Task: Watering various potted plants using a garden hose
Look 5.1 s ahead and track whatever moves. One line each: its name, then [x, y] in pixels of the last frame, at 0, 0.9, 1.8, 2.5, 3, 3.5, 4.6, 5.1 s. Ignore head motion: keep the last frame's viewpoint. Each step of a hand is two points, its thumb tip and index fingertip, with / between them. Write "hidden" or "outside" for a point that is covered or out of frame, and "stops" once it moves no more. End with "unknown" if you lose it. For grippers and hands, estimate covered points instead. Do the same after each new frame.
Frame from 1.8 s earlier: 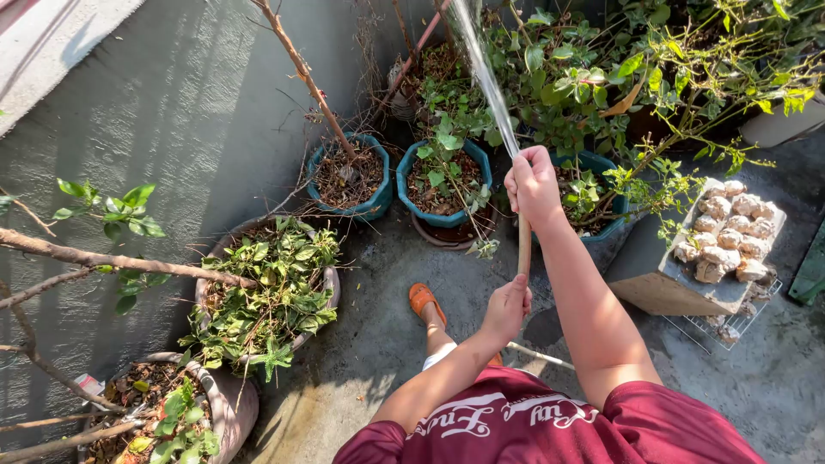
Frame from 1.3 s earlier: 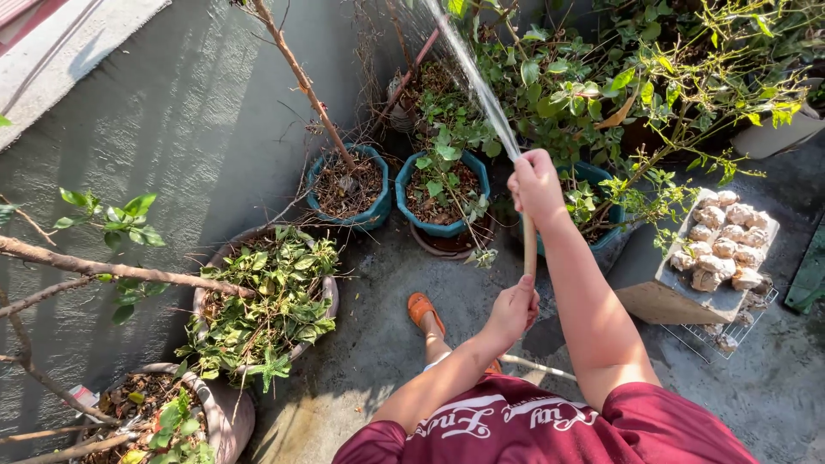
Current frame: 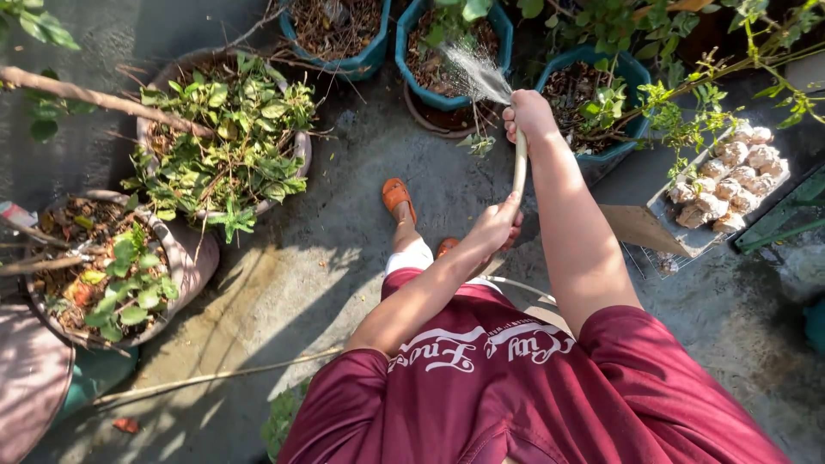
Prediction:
beige garden hose: [521, 168] [477, 142] [492, 115] [482, 60] [482, 21] [482, 21] [496, 116] [476, 115]
long green plant stem with leafy tip: [472, 103] [472, 103] [472, 103] [422, 57] outside hidden hidden hidden
left hand: [515, 191]/[521, 222] [474, 171]/[477, 202] [441, 111]/[443, 120] [428, 60]/[430, 70] outside unknown
right hand: [514, 97]/[513, 95] [470, 86]/[472, 86] [495, 47]/[497, 50] [471, 12]/[472, 17] outside outside [502, 46]/[500, 52] [492, 51]/[491, 52]

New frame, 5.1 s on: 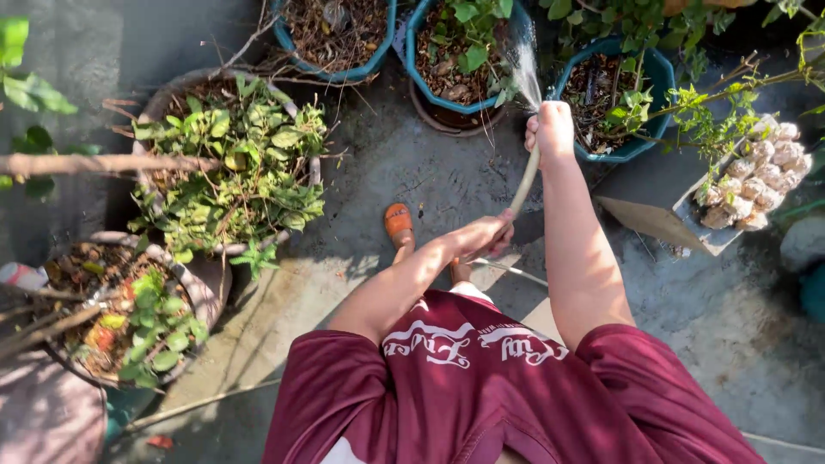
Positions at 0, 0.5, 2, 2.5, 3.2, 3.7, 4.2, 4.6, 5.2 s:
beige garden hose: [527, 180] [429, 170] [295, 136] [331, 89] [327, 91] [341, 88] [382, 105] [390, 107] [381, 103]
left hand: [513, 211]/[510, 244] [430, 207]/[427, 233] [268, 161]/[292, 189] [315, 109]/[337, 145] [326, 115]/[341, 138] [326, 113]/[350, 138] [373, 132]/[392, 157] [382, 136]/[397, 158] [375, 130]/[389, 147]
right hand: [543, 109]/[542, 111] [412, 93]/[416, 99] [298, 58]/[294, 76] [322, 13]/[320, 34] [304, 19]/[304, 30] [320, 16]/[321, 25] [369, 38]/[368, 46] [375, 44]/[376, 52] [356, 38]/[360, 51]

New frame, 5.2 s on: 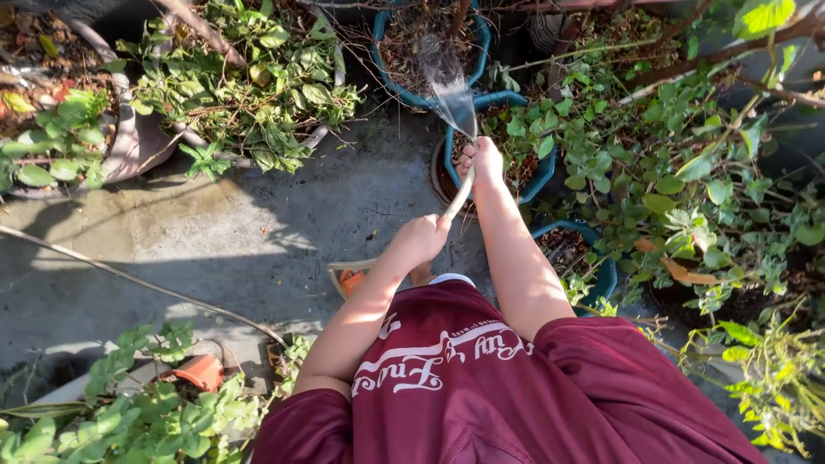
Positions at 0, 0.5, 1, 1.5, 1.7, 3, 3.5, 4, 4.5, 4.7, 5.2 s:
beige garden hose: [462, 196] [376, 201] [306, 219] [276, 224] [273, 227] [272, 207] [296, 204] [306, 225] [285, 235] [292, 239] [317, 225]
left hand: [450, 217]/[441, 232] [370, 227]/[370, 246] [289, 249]/[294, 267] [250, 258]/[263, 276] [250, 259]/[260, 277] [254, 239]/[262, 258] [274, 236]/[278, 255] [284, 252]/[284, 267] [265, 267]/[267, 284] [269, 270]/[273, 285] [294, 256]/[295, 269]
right hand: [480, 135]/[476, 146] [365, 146]/[367, 153] [310, 166]/[308, 177] [281, 165]/[279, 176] [276, 165]/[276, 175] [280, 139]/[277, 152] [311, 142]/[306, 155] [319, 172]/[315, 180] [290, 178]/[287, 187] [301, 183]/[298, 191] [335, 168]/[329, 179]

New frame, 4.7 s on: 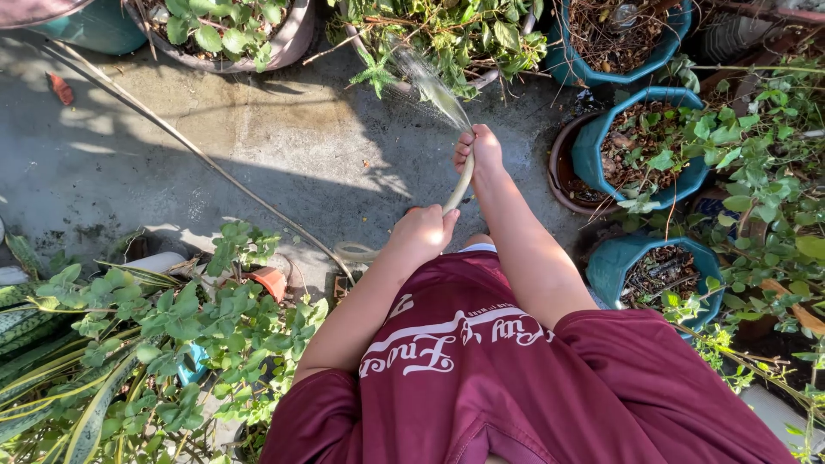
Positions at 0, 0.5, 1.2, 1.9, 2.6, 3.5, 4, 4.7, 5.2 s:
beige garden hose: [462, 186] [499, 180] [464, 186] [486, 181] [482, 193] [500, 173] [497, 172] [479, 178] [401, 180]
left hand: [454, 214]/[440, 228] [484, 208]/[465, 219] [463, 217]/[443, 228] [474, 210]/[454, 224] [478, 216]/[456, 228] [485, 203]/[464, 217] [484, 201]/[463, 217] [472, 208]/[452, 223] [409, 218]/[396, 236]
right hand: [474, 128]/[470, 136] [528, 124]/[520, 135] [476, 118]/[473, 129] [513, 116]/[506, 130] [499, 139]/[495, 146] [531, 107]/[523, 123] [525, 99]/[519, 117] [496, 116]/[493, 128] [386, 101]/[391, 121]

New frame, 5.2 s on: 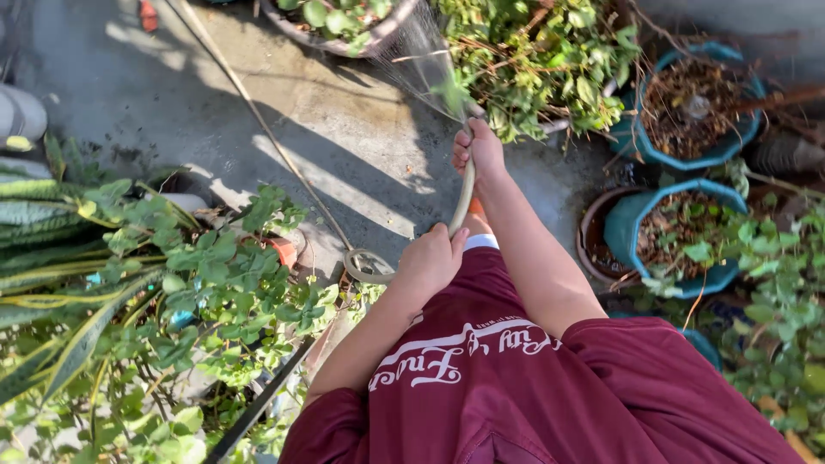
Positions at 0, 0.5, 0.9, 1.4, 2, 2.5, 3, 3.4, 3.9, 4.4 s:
beige garden hose: [465, 196] [396, 168] [393, 110] [357, 54] [306, 19] [284, 38] [292, 47] [300, 47] [316, 41] [315, 39]
left hand: [467, 233]/[445, 247] [393, 197]/[393, 219] [377, 131]/[383, 164] [346, 68]/[358, 112] [277, 21]/[294, 70] [259, 39]/[278, 87] [262, 42]/[280, 85] [266, 43]/[282, 84] [279, 42]/[296, 90] [280, 45]/[297, 91]
right hand: [472, 121]/[471, 140] [389, 84]/[391, 96] [403, 51]/[403, 55] outside outside outside outside [334, 4]/[330, 5] outside outside

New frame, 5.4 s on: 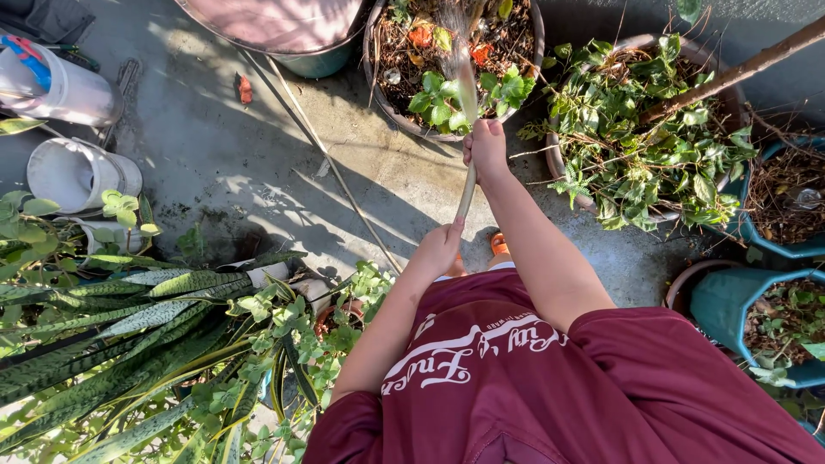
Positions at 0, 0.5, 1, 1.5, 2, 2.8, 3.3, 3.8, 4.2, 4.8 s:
beige garden hose: [467, 192] [458, 198] [442, 206] [449, 203] [470, 202] [500, 211] [466, 218] [517, 217] [515, 244] [607, 310]
left hand: [463, 220]/[461, 239] [457, 223]/[458, 244] [442, 232]/[447, 261] [446, 232]/[448, 262] [467, 228]/[466, 258] [498, 234]/[489, 259] [466, 244]/[462, 268] [511, 244]/[503, 264] [525, 279]/[511, 288] [605, 349]/[590, 356]
right hand: [478, 125]/[479, 124] [464, 127]/[464, 126] [440, 137]/[439, 136] [447, 137]/[446, 136] [480, 134]/[480, 134] [516, 157]/[509, 154] [470, 159]/[470, 158] [533, 153]/[537, 155] [520, 173]/[522, 173] [612, 231]/[615, 249]

